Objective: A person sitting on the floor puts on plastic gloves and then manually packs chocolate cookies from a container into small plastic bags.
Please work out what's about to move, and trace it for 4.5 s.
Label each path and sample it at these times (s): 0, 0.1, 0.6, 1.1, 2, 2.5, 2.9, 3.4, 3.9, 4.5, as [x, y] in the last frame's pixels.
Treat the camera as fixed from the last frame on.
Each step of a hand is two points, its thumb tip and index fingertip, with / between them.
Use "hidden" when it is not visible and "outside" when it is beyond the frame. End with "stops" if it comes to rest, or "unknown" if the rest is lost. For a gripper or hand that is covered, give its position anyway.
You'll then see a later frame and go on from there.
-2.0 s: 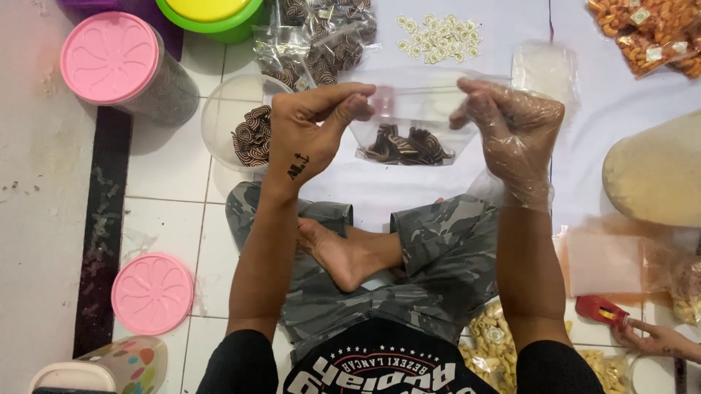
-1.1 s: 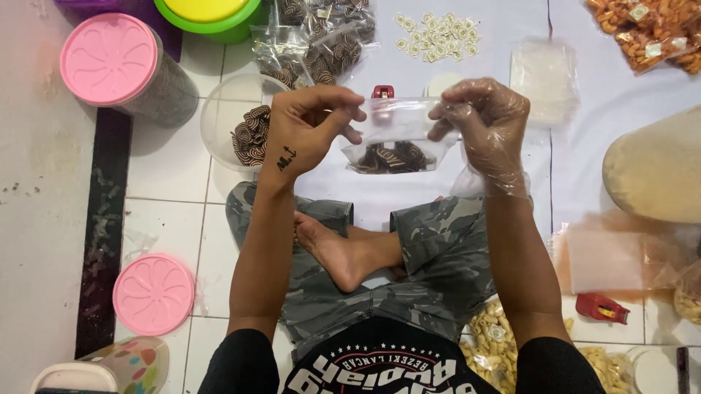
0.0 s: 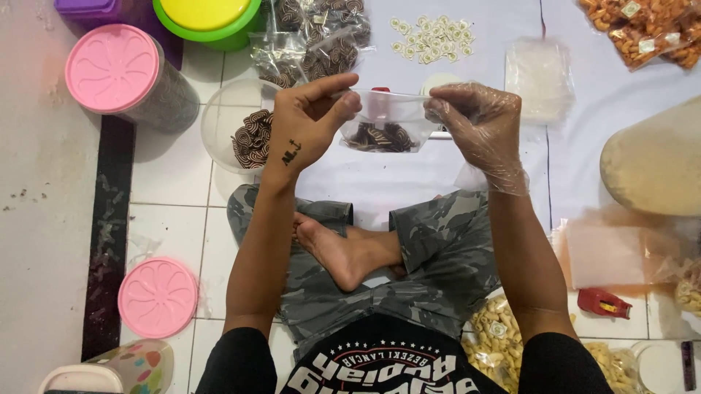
clear bag of chocolate swirl cookies: [386, 126] [387, 128] [391, 134] [398, 138] [396, 140] [391, 136] [411, 145] [399, 152] [398, 159] [394, 152]
left hand: [357, 105]/[353, 78] [361, 102]/[357, 75] [370, 103]/[372, 99] [379, 113]/[382, 97] [353, 113]/[369, 107] [356, 112]/[365, 103] [396, 138]/[385, 94] [399, 132]/[402, 133] [379, 131]/[383, 137] [357, 127]/[384, 122]
right hand: [430, 108]/[434, 94] [430, 110]/[434, 95] [428, 120]/[437, 96] [429, 116]/[422, 110] [444, 119]/[433, 111] [427, 118]/[430, 112] [425, 121]/[425, 117] [422, 135]/[426, 124] [430, 141]/[430, 132] [444, 142]/[438, 131]

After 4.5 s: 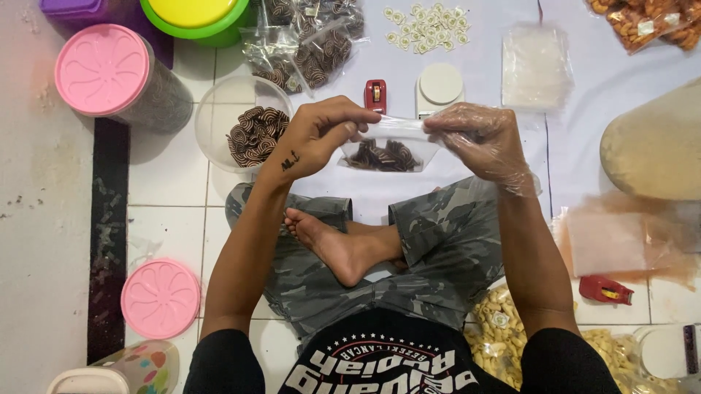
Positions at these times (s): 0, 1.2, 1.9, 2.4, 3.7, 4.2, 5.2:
clear bag of chocolate swirl cookies: [387, 148] [384, 147] [398, 141] [412, 135] [416, 111] [408, 142] [394, 150]
left hand: [348, 123]/[375, 117] [363, 123]/[369, 97] [386, 131]/[390, 97] [388, 137]/[388, 144] [111, 111]/[101, 111] [399, 123]/[402, 108] [353, 117]/[383, 124]
right hand: [437, 135]/[431, 125] [430, 128]/[429, 123] [416, 128]/[408, 126] [444, 105]/[437, 107] [446, 100]/[438, 94] [430, 130]/[420, 118] [448, 134]/[437, 132]

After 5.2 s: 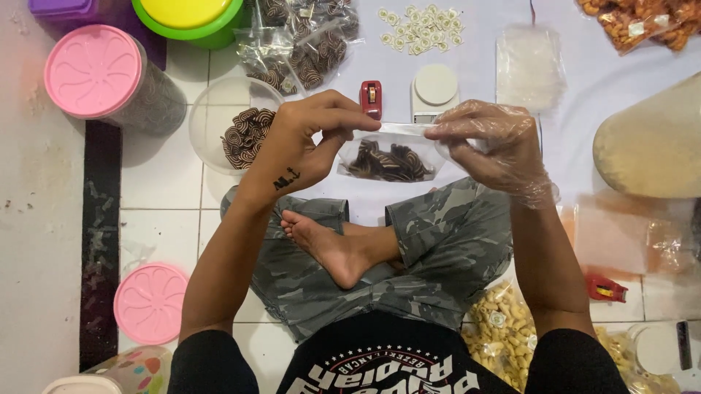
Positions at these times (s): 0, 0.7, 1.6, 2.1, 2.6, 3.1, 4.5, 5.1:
clear bag of chocolate swirl cookies: [390, 154] [395, 136] [398, 148] [397, 142] [414, 141] [414, 147] [401, 129] [395, 166]
left hand: [348, 122]/[379, 128] [365, 114]/[369, 113] [372, 129]/[381, 108] [368, 114]/[369, 114] [378, 103]/[388, 94] [375, 112]/[394, 106] [386, 110]/[393, 103] [383, 107]/[395, 119]
right hand: [443, 138]/[432, 136] [433, 132]/[439, 126] [457, 142]/[454, 138] [448, 129]/[446, 127] [468, 111]/[468, 112] [468, 120]/[468, 117] [460, 137]/[459, 101] [412, 135]/[428, 150]

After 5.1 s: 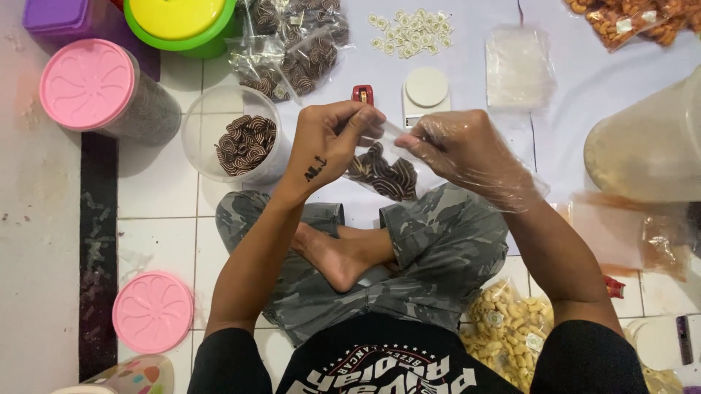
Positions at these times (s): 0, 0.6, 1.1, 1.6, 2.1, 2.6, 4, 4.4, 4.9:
clear bag of chocolate swirl cookies: [386, 166] [419, 131] [445, 124] [439, 122] [438, 123] [431, 123] [441, 123] [432, 123] [421, 128]
small red tape dispenser: [363, 100] [363, 100] [363, 100] [359, 103] [356, 109] [356, 109] [356, 109] [354, 111] [356, 100]
left hand: [371, 109]/[384, 120] [397, 92]/[406, 88] [383, 130]/[343, 124] [370, 128]/[345, 120] [333, 137]/[334, 157] [294, 239]/[295, 212] [352, 116]/[345, 117] [347, 115]/[349, 128] [352, 111]/[357, 119]
right hand: [401, 135]/[418, 150] [433, 113]/[435, 117] [469, 110]/[468, 122] [461, 109]/[462, 120] [460, 109]/[460, 122] [452, 108]/[453, 119] [465, 109]/[463, 120] [452, 110]/[452, 121] [445, 114]/[444, 124]

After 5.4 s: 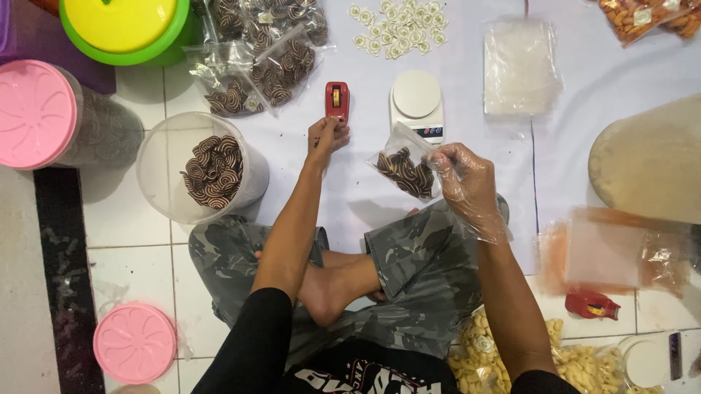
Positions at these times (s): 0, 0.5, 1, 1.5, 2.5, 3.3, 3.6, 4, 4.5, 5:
clear bag of chocolate swirl cookies: [406, 165] [405, 165] [405, 162] [402, 169] [415, 236] [421, 240] [424, 245] [420, 262] [421, 271] [425, 271]
left hand: [337, 118]/[343, 123] [337, 120]/[340, 125] [338, 132]/[342, 138] [317, 146]/[316, 143] [386, 222]/[392, 188] [403, 212]/[398, 184] [410, 210]/[401, 189] [411, 255]/[422, 219] [404, 253]/[397, 235] [403, 249]/[425, 250]
right hand: [430, 153]/[429, 161] [428, 153]/[427, 161] [432, 146]/[430, 155] [429, 157]/[429, 165] [443, 217]/[441, 213] [442, 222]/[444, 220] [447, 228]/[441, 223] [455, 237]/[452, 229] [459, 245]/[454, 239] [457, 249]/[451, 242]

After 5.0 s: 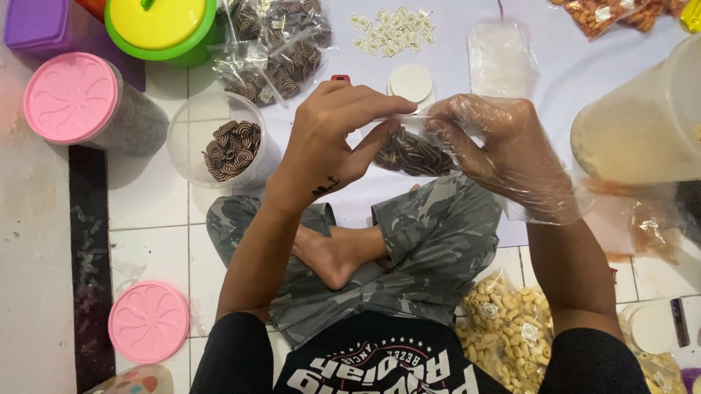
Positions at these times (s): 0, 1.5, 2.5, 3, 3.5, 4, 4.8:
clear bag of chocolate swirl cookies: [412, 147] [276, 42] hidden hidden hidden hidden hidden
empty clear plastic bag: hidden [493, 61] [493, 61] [493, 61] [493, 65] [489, 66] [423, 46]
left hand: [394, 127]/[409, 112] [270, 54]/[258, 67] [378, 182]/[371, 178] [368, 174]/[368, 182] [375, 172]/[376, 181] [372, 178]/[372, 187] [352, 113]/[396, 105]
right hand: [436, 133]/[431, 123] [414, 166]/[412, 149] [488, 102]/[497, 95] [473, 94]/[493, 80] [469, 97]/[481, 97] [487, 87]/[487, 96] [441, 108]/[420, 86]

